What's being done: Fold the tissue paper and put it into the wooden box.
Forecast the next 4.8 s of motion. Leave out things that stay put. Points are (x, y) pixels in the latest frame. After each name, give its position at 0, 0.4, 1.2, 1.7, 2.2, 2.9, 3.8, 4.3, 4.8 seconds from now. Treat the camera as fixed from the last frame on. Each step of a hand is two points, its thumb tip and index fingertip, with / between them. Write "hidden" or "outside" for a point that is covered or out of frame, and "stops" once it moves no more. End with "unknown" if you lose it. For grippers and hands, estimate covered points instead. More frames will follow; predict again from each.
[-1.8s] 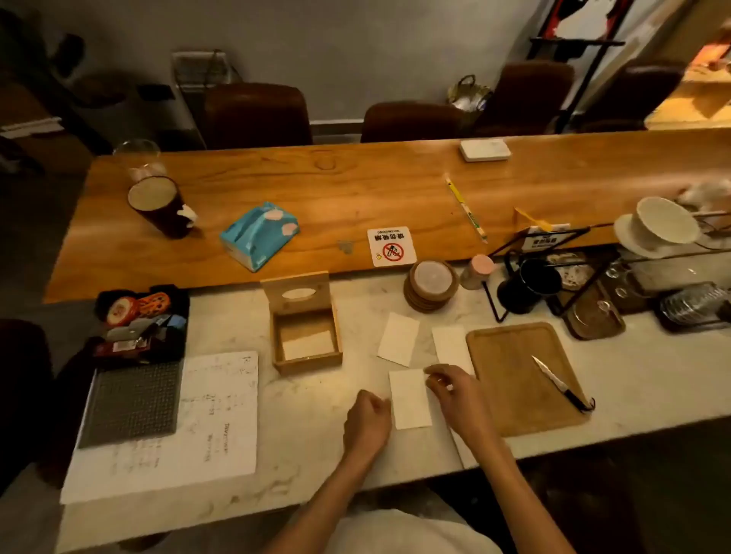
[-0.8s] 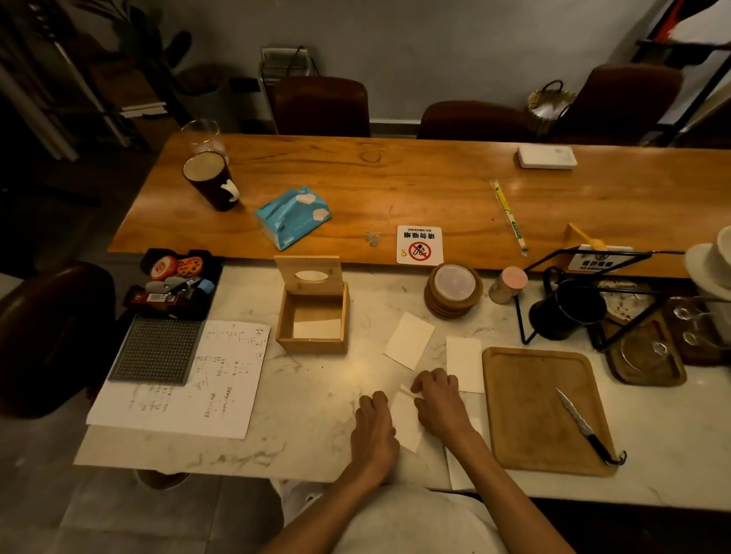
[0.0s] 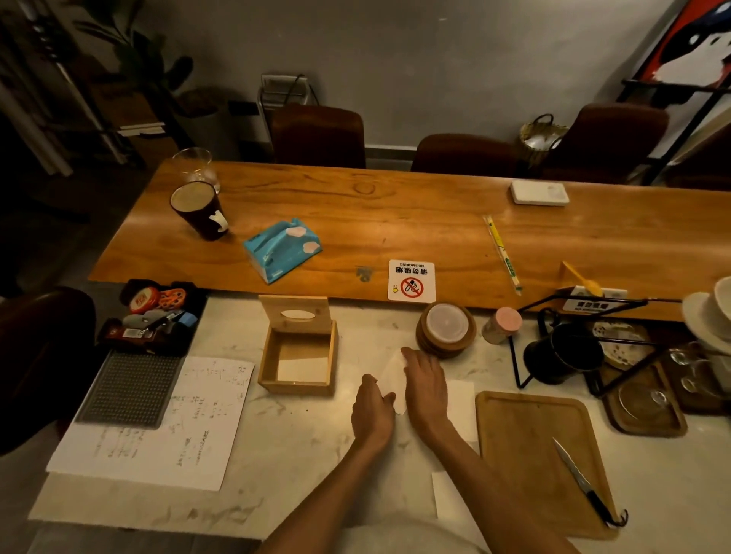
folded white tissues: (394, 379) (397, 395) (452, 407) (452, 398) (382, 442) (455, 511) (385, 443) (331, 467) (327, 449)
left hand: (391, 392)/(374, 382) (396, 402)/(379, 379) (444, 412)/(436, 407) (435, 406)/(430, 396) (363, 439)/(371, 414) (454, 491)/(463, 466) (369, 438)/(372, 436) (313, 469)/(319, 438) (310, 468)/(315, 432)
right hand: (409, 381)/(407, 354) (410, 378)/(403, 369) (455, 396)/(451, 369) (458, 404)/(463, 375) (390, 453)/(419, 425) (457, 522)/(471, 521) (402, 446)/(402, 435) (335, 470)/(361, 431) (330, 470)/(362, 422)

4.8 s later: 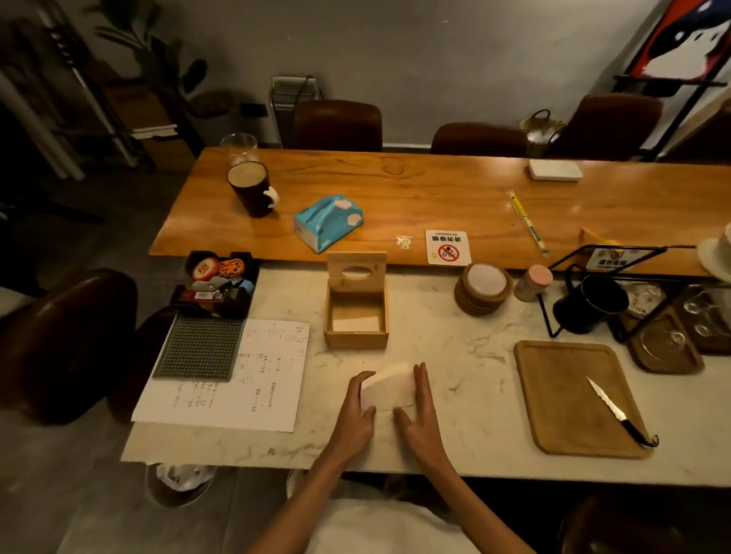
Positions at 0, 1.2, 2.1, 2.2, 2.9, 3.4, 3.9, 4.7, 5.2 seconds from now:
wooden tissue box with hinged lid: (356, 311) (356, 311) (358, 311) (358, 312) (366, 355) stops
folded white tissues: (388, 390) (381, 390) (422, 373) (419, 372) (352, 349) (349, 366) stops
left hand: (373, 407)/(376, 375) (368, 411)/(373, 374) (334, 307)/(330, 287) (333, 308)/(331, 287) (334, 350)/(337, 327) stops
right hand: (395, 405)/(418, 365) (385, 400)/(393, 351) (418, 381)/(417, 375) (413, 376)/(417, 374) (377, 348)/(357, 326) (365, 367)/(357, 360) (361, 371)/(358, 340) (368, 365)/(364, 355) (361, 366)/(359, 352)

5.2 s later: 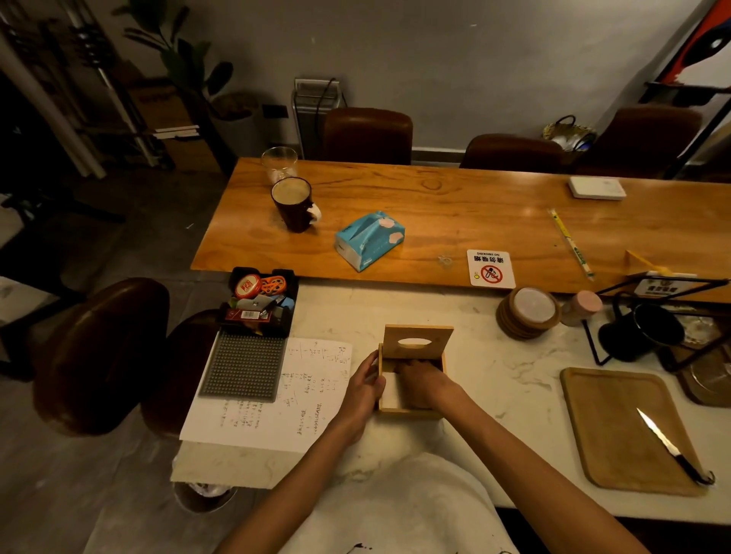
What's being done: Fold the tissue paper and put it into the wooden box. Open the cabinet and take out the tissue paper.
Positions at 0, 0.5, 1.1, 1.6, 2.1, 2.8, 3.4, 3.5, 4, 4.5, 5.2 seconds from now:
folded white tissues: (392, 393) (388, 392) hidden hidden hidden (413, 393) (413, 393) (413, 393) hidden hidden hidden
white cabinet door: hidden hidden hidden hidden hidden hidden hidden hidden (326, 463) (326, 463) (326, 532)
left hand: (380, 379)/(378, 352) (380, 378)/(378, 351) (380, 377)/(378, 350) (380, 379)/(378, 350) (380, 378)/(378, 351) (390, 368)/(388, 361) (403, 467)/(374, 430) (403, 468)/(377, 430) (392, 469)/(393, 447) (385, 511)/(385, 495) outside
right hand: (407, 391)/(402, 374) (392, 397)/(396, 371) (384, 399)/(387, 369) (380, 395)/(386, 370) (378, 384)/(388, 373) (454, 382)/(446, 382) (446, 478)/(462, 436) (446, 477)/(461, 432) (463, 484)/(451, 461) (465, 508)/(475, 480) outside

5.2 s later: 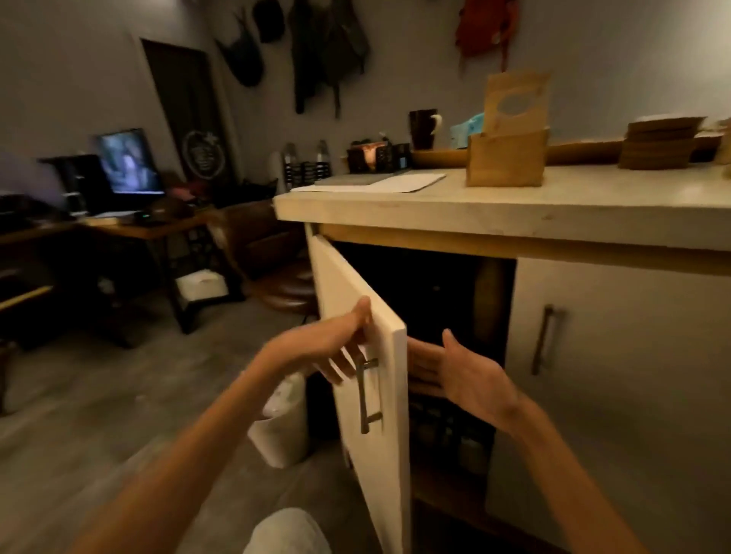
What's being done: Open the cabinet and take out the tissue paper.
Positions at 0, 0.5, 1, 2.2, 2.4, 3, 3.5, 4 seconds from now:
white cabinet door: (365, 394) (268, 411) (241, 395) (256, 399) (277, 413) (382, 344) (385, 283) (385, 283)
thick stack of white tissues: hidden (368, 310) (366, 313) (372, 311) (407, 334) (599, 395) (552, 220) (587, 70)
left hand: (367, 296)/(368, 343) (302, 284)/(278, 271) (300, 270)/(272, 262) (180, 306)/(177, 324) (227, 304)/(247, 325) (472, 291)/(437, 287) (452, 272)/(433, 282) (493, 101)/(495, 145)
right hand: (439, 336)/(393, 341) (375, 325)/(373, 332) (371, 307)/(376, 317) (363, 298)/(361, 300) (397, 318)/(397, 309) (596, 372)/(600, 373) (565, 215)/(550, 250) (609, 75)/(593, 121)

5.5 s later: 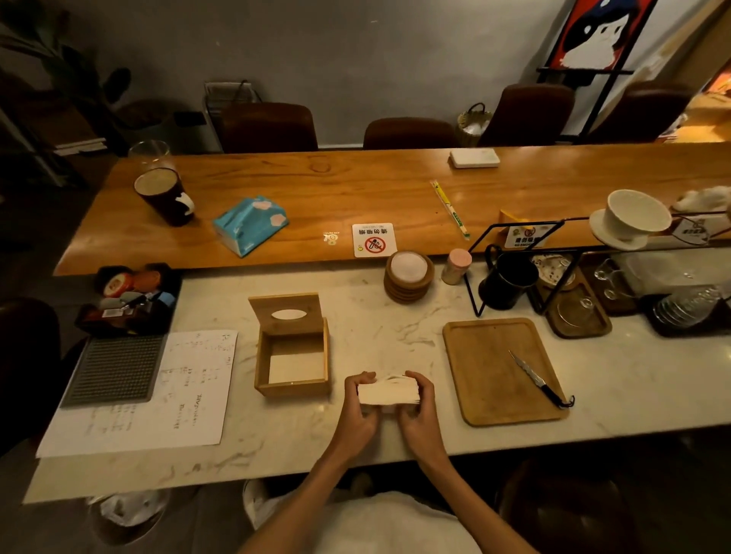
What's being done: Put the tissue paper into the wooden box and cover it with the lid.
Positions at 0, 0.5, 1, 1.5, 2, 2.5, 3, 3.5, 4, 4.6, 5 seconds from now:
thick stack of white tissues: (388, 391) (388, 384) (387, 390) (384, 396) (378, 400) (413, 381) (382, 350) (287, 366) (288, 370) (275, 366) (272, 366)
left hand: (381, 406)/(373, 377) (379, 404)/(367, 374) (373, 405)/(378, 377) (374, 405)/(379, 375) (364, 407)/(373, 383) (257, 337)/(254, 325) (261, 342)/(267, 329) (262, 349)/(266, 334) (264, 352)/(266, 338) stops
right hand: (394, 400)/(408, 373) (401, 401)/(413, 362) (399, 407)/(392, 357) (392, 400)/(386, 378) (390, 396)/(377, 380) (410, 382)/(398, 377) (373, 356)/(379, 342) (290, 355)/(287, 353) (278, 361)/(283, 364) (281, 367)/(279, 358) (272, 371)/(274, 360)

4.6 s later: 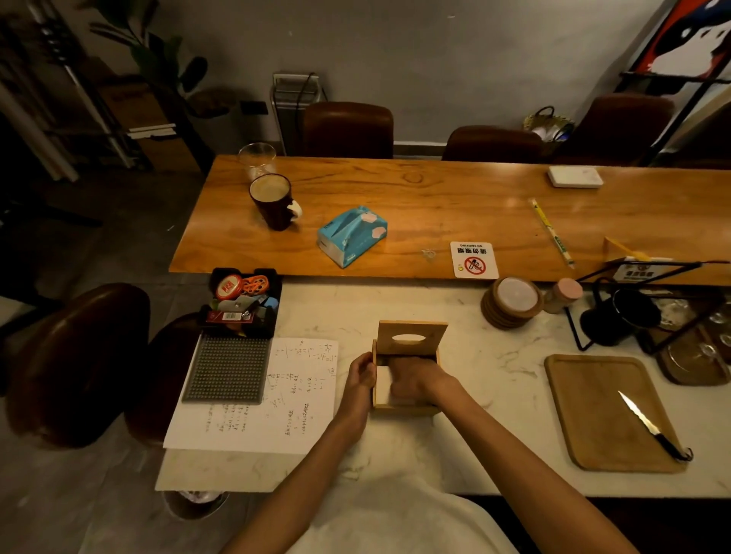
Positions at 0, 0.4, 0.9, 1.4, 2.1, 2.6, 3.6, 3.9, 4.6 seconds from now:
thick stack of white tissues: (388, 385) (387, 385) (388, 385) (404, 387) (406, 387) (405, 386) (408, 375) (408, 375) hidden
left hand: (372, 365)/(372, 354) (372, 365)/(372, 355) (374, 365)/(373, 355) (381, 377)/(383, 366) (383, 402)/(380, 383) (378, 396)/(378, 381) (391, 377)/(386, 337) (390, 391)/(387, 341) (391, 390)/(386, 346)
right hand: (394, 386)/(385, 374) (387, 391)/(381, 376) (386, 390)/(376, 374) (427, 381)/(426, 364) (431, 399)/(428, 381) (432, 400)/(428, 382) (433, 372)/(434, 342) (429, 379)/(436, 350) (400, 363)/(404, 369)

